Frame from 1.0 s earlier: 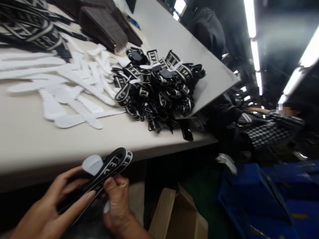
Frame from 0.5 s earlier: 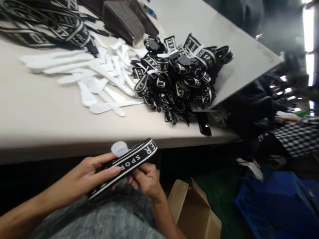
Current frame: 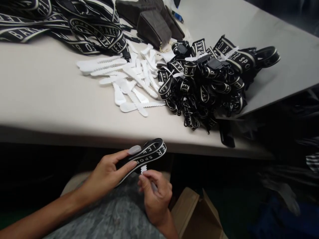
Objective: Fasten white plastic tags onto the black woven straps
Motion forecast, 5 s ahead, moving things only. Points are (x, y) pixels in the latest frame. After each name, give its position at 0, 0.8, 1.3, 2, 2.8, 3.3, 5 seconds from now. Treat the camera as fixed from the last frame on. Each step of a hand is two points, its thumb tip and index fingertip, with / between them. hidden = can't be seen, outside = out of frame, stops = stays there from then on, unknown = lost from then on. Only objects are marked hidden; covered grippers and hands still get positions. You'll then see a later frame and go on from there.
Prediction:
black woven strap with white lettering: (142, 157) (133, 180) (126, 191) (129, 190) (125, 192) (130, 185) hidden
white plastic tag: (139, 158) (137, 170) (138, 177) (137, 176) (134, 181) (132, 180) hidden
left hand: (139, 161)/(140, 150) (137, 182)/(140, 173) (137, 174)/(137, 177) (135, 174)/(135, 179) (138, 176)/(132, 180) (134, 171)/(132, 176) unknown
right hand: (140, 175)/(140, 172) (142, 174)/(139, 172) (137, 178)/(137, 182) (136, 174)/(140, 180) (135, 177)/(135, 182) (137, 173)/(134, 186) (124, 21)/(120, 15)

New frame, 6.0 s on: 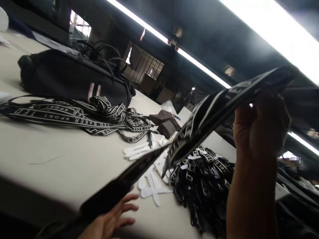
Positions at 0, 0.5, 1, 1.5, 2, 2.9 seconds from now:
black woven strap with white lettering: (199, 126) outside outside outside outside outside
left hand: outside/(132, 185) outside outside outside outside/(156, 238) (175, 236)/(176, 231)
right hand: (260, 92)/(262, 97) outside outside outside outside outside

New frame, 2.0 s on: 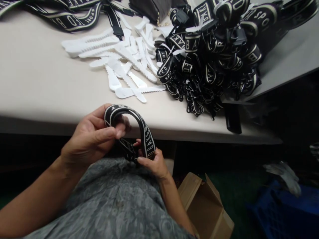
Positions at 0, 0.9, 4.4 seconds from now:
black woven strap with white lettering: (134, 129) (139, 136) (159, 130)
left hand: (122, 130)/(121, 124) (141, 118)/(142, 114) (130, 158)/(156, 137)
right hand: (137, 160)/(138, 148) (146, 154)/(154, 140) (176, 154)/(166, 147)

